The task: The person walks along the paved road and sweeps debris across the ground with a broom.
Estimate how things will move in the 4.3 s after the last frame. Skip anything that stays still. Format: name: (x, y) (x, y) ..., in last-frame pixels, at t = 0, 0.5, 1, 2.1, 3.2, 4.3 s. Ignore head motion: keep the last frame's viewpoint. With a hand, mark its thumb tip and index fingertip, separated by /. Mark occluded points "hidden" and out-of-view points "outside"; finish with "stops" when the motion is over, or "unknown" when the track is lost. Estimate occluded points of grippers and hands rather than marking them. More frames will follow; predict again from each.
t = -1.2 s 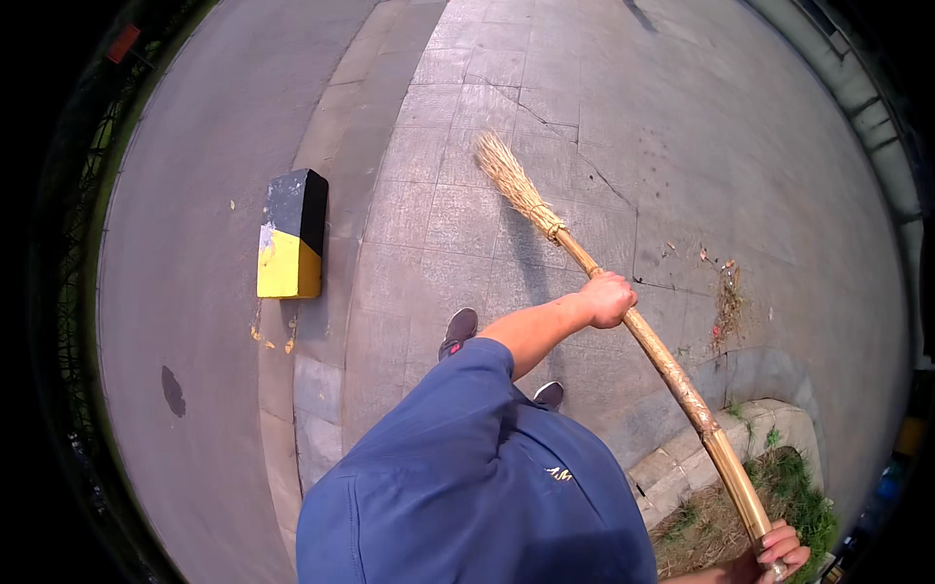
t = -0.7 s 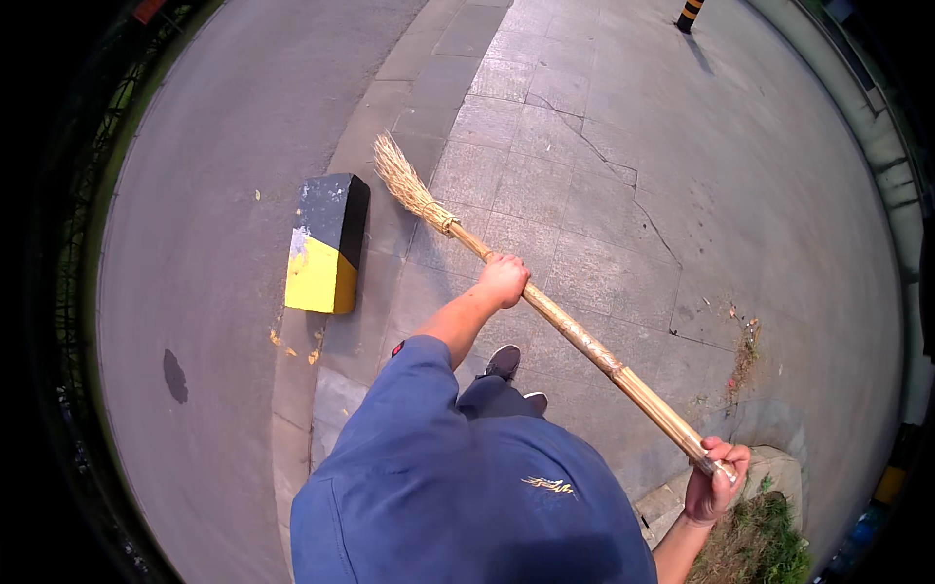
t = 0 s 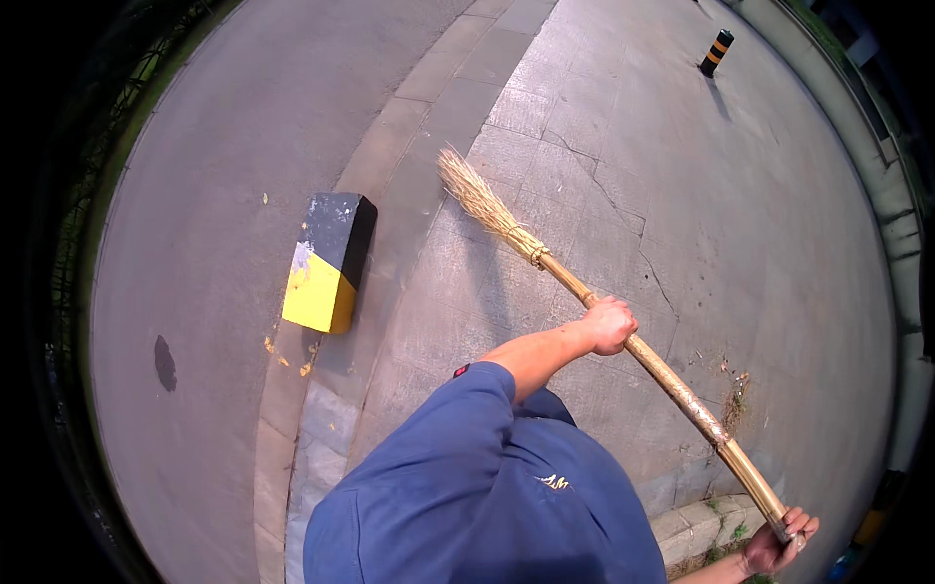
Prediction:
straw broom with bamboo handle: (631, 342) (583, 284) (684, 296) (500, 120) (541, 42) (314, 104)
left hand: (614, 338)/(615, 333) (567, 293)/(570, 290) (664, 293)/(664, 289) (509, 148)/(509, 147) (539, 63)/(539, 61) (323, 148)/(328, 146)
right hand: (794, 540)/(805, 524) (782, 458)/(789, 440) unknown

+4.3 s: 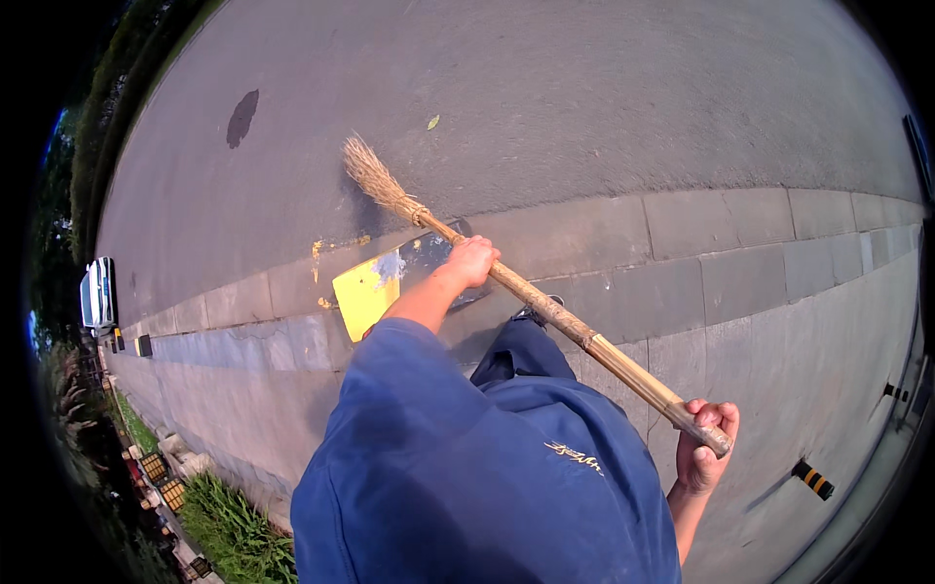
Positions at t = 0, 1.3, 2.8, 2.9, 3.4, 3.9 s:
straw broom with bamboo handle: (507, 277) (648, 395) (722, 483) (705, 467) (704, 471) (673, 485)
small yellow-green leaf: (434, 123) (434, 123) (434, 123) (434, 123) (771, 264) (785, 302)
left hand: (484, 267)/(494, 263) (626, 382)/(632, 379) (712, 461)/(713, 459) (694, 449)/(696, 446) (685, 450)/(688, 450) (654, 457)/(655, 455)
right hand: (702, 453)/(722, 407) (751, 579)/(752, 575) unknown

